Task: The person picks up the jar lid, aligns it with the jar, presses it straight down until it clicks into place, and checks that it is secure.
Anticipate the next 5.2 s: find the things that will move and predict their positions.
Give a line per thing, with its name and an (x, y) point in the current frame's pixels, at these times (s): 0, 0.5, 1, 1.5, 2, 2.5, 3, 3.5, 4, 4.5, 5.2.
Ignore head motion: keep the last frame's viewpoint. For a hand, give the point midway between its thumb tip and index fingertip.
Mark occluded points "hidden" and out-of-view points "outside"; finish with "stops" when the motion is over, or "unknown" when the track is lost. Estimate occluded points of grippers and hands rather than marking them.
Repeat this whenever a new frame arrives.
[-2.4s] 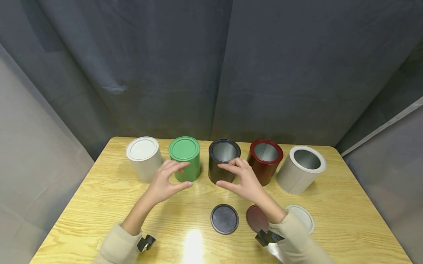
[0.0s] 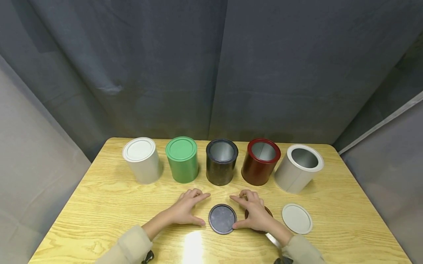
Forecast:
black round lid: (223, 219) (223, 219) (223, 219) (223, 219) (221, 219) (222, 218) (222, 215) (223, 212) (223, 209) (223, 207) (223, 203)
left hand: (214, 207) (215, 208) (217, 210) (219, 212) (220, 212) (220, 212) (220, 208) (219, 206) (219, 203) (219, 201) (218, 196)

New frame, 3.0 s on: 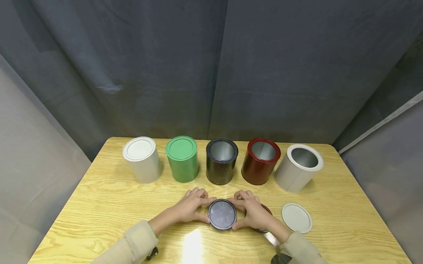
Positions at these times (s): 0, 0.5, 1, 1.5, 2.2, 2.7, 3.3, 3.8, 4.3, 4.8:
black round lid: (222, 214) (223, 211) (223, 209) (223, 206) (223, 202) (223, 198) (224, 190) (225, 181) (224, 172) (223, 162)
left hand: (220, 208) (219, 205) (218, 203) (219, 200) (218, 196) (218, 191) (217, 185) (217, 177) (219, 171) (218, 160)
right hand: (235, 211) (235, 209) (236, 207) (237, 204) (237, 200) (237, 196) (238, 189) (239, 181) (239, 172) (237, 162)

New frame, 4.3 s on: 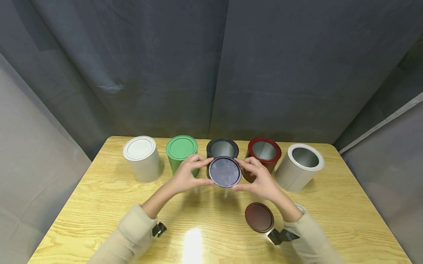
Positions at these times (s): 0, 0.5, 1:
black round lid: (225, 172) (223, 161) (223, 153)
left hand: (220, 170) (218, 160) (218, 151)
right hand: (239, 172) (238, 162) (238, 154)

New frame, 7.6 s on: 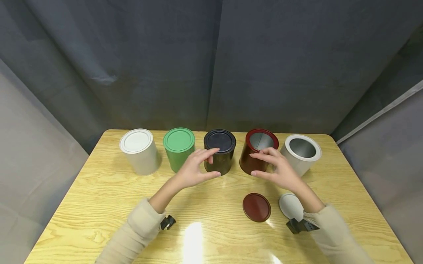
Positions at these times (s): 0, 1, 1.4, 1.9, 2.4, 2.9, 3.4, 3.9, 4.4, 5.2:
left hand: (225, 161) (240, 183) (245, 188) (249, 196) (251, 197) (253, 201) (254, 201) (254, 201) (253, 199) (253, 194)
right hand: (257, 164) (269, 180) (269, 188) (267, 198) (269, 202) (267, 203) (266, 204) (265, 204) (266, 203) (268, 198)

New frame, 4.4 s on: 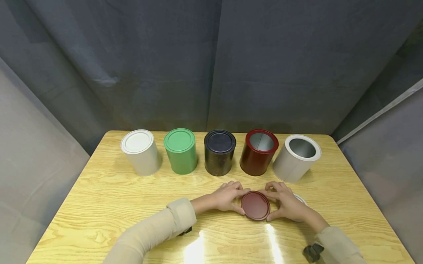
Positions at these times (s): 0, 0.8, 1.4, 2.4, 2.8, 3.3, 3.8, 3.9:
dark red round lid: (255, 205) (257, 200) (258, 194) (262, 182) (263, 177) (264, 173) (266, 167) (266, 165)
left hand: (254, 200) (254, 194) (254, 188) (255, 176) (256, 172) (257, 169) (258, 164) (259, 162)
right hand: (266, 203) (268, 198) (271, 193) (275, 182) (277, 177) (277, 174) (279, 167) (279, 165)

